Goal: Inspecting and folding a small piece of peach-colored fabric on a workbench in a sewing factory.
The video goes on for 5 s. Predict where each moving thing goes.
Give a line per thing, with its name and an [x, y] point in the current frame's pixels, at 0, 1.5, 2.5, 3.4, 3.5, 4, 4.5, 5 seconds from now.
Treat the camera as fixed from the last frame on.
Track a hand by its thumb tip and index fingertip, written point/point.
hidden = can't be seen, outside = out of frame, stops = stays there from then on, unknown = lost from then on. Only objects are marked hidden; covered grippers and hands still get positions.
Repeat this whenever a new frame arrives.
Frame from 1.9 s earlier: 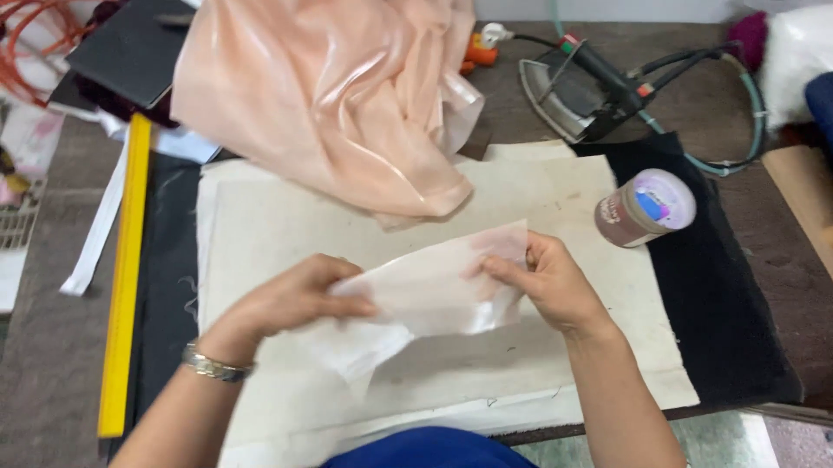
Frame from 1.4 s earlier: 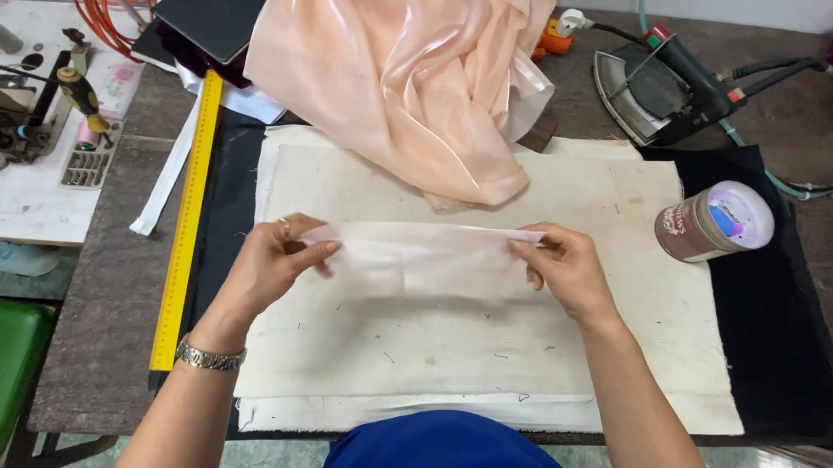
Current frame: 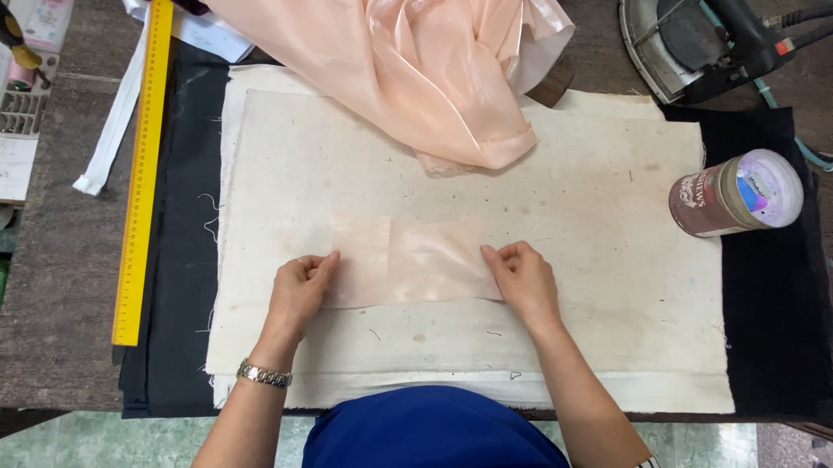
small sheer peach fabric piece: [411, 261] [425, 270] [423, 258] [405, 294] [408, 290] [406, 286] [412, 270] [412, 271]
left hand: [336, 260]/[334, 270] [300, 246]/[300, 256] [322, 273]/[317, 239] [331, 269]/[331, 279] [336, 264]/[334, 272] [338, 259]/[335, 261] [341, 246]/[333, 249] [342, 247]/[333, 249]
right hand: [484, 249]/[497, 260] [549, 261]/[551, 262] [540, 266]/[537, 239] [481, 281]/[481, 282] [480, 280]/[479, 281] [478, 277]/[478, 275] [486, 259]/[485, 258] [485, 258]/[485, 257]

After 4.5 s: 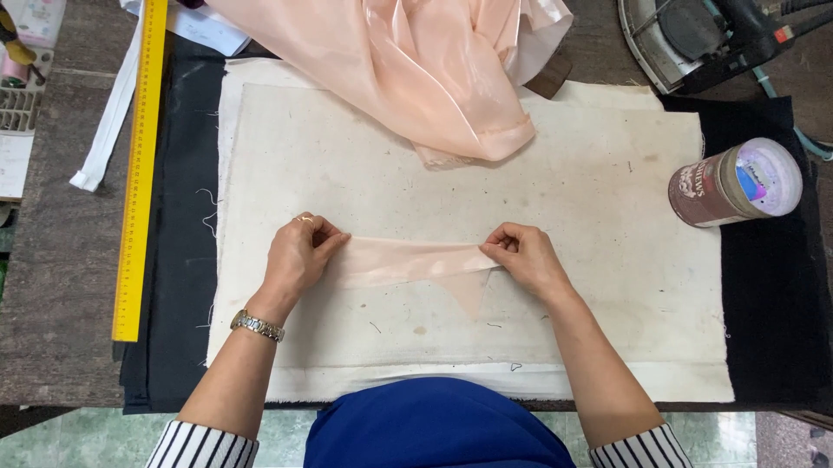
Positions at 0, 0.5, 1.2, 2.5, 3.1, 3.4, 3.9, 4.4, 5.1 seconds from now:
left hand: [343, 239]/[335, 243] [343, 240]/[334, 242] [339, 242]/[341, 235] [328, 261]/[329, 258] [314, 261]/[335, 281] [317, 259]/[337, 275] [329, 256]/[347, 270] [352, 260]/[354, 277] [317, 262]/[334, 281]
right hand: [488, 252]/[486, 250] [487, 251]/[486, 249] [501, 246]/[505, 240] [529, 247]/[521, 239] [512, 245]/[505, 262] [509, 245]/[504, 264] [508, 246]/[504, 265] [508, 248]/[506, 265] [496, 258]/[499, 264]

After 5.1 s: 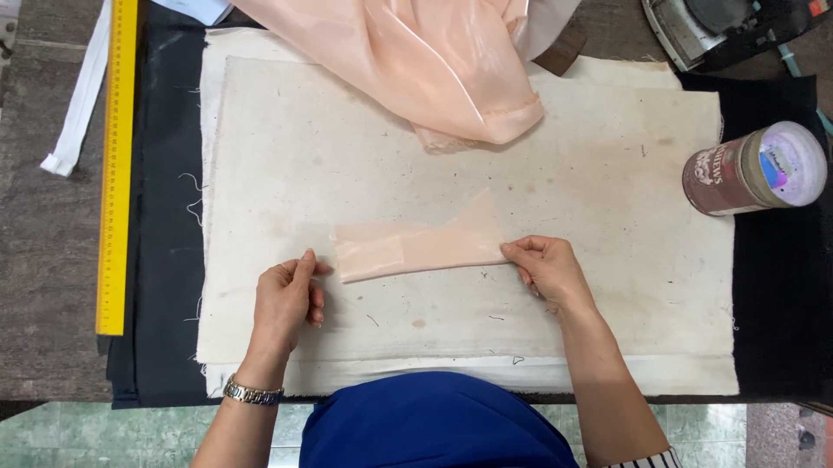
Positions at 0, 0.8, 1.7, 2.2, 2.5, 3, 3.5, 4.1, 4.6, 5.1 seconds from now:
small sheer peach fabric piece: [420, 247] [419, 247] [422, 255] [420, 256] [422, 260] stops
left hand: [311, 254]/[329, 273] [356, 269]/[348, 279] [358, 292]/[343, 298] [357, 277]/[350, 292] [359, 290]/[347, 301] [360, 293]/[344, 303] [361, 292]/[345, 303] [361, 293]/[347, 302] stops
right hand: [501, 250]/[503, 256] [498, 256]/[502, 259] [502, 282]/[506, 281] [498, 274]/[502, 276] [501, 283]/[504, 284] stops

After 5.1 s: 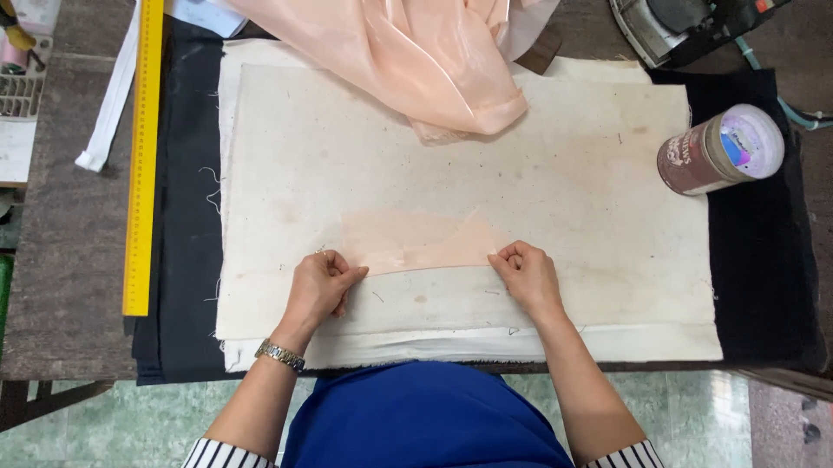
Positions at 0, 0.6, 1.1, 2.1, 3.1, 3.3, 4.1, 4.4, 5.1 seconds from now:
left hand: [364, 271]/[351, 278] [358, 271]/[346, 279] [358, 270]/[346, 278] [358, 270]/[346, 278] [358, 270]/[346, 277] [358, 269]/[345, 275] [353, 272]/[355, 252] [362, 277]/[370, 276] [385, 294]/[405, 260]

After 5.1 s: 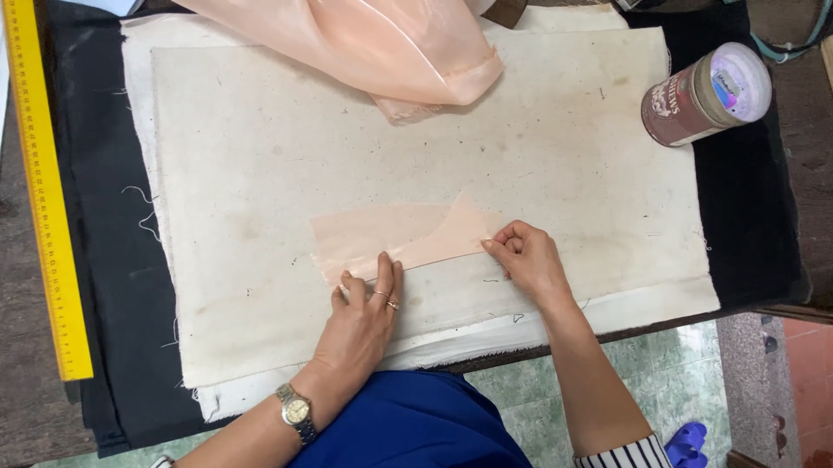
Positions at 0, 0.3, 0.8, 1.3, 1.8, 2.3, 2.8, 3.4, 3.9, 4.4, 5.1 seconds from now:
left hand: [378, 306]/[395, 265] [396, 302]/[416, 258] [393, 312]/[409, 265] [367, 315]/[373, 275] [365, 314]/[373, 276] [364, 316]/[374, 277] [366, 310]/[375, 272] [353, 289]/[371, 272] stops

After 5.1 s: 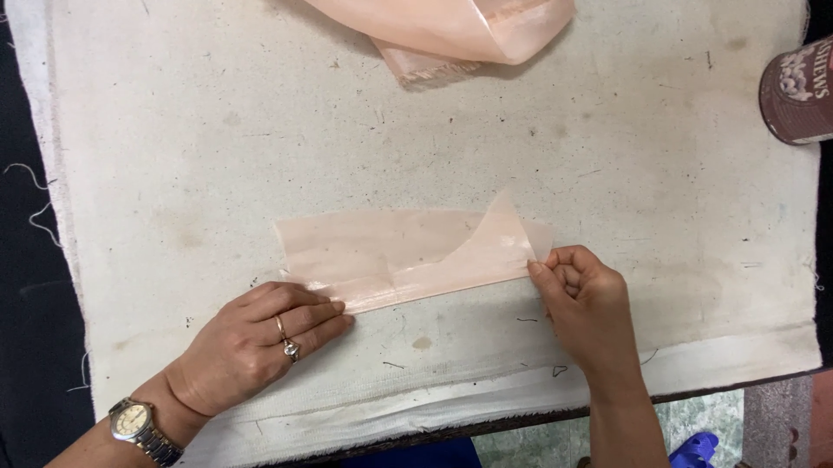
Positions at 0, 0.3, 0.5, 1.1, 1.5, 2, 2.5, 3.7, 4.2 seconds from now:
small sheer peach fabric piece: [406, 256] [408, 257] [407, 258] [409, 255] [407, 257] [423, 257] [410, 252] stops
left hand: [322, 329]/[351, 316] [320, 328]/[350, 312] [326, 317]/[344, 291] [327, 324]/[357, 302] [329, 332]/[322, 333] [333, 302]/[405, 273] [368, 272]/[485, 285] [365, 265]/[488, 287] [364, 261]/[491, 278]
right hand: [534, 265]/[542, 283] [534, 270]/[542, 284] [534, 269]/[541, 284] [534, 268]/[543, 283] [535, 268]/[543, 283] [538, 278]/[542, 276] [538, 274]/[546, 272] [462, 300]/[465, 325] [465, 302]/[473, 331]

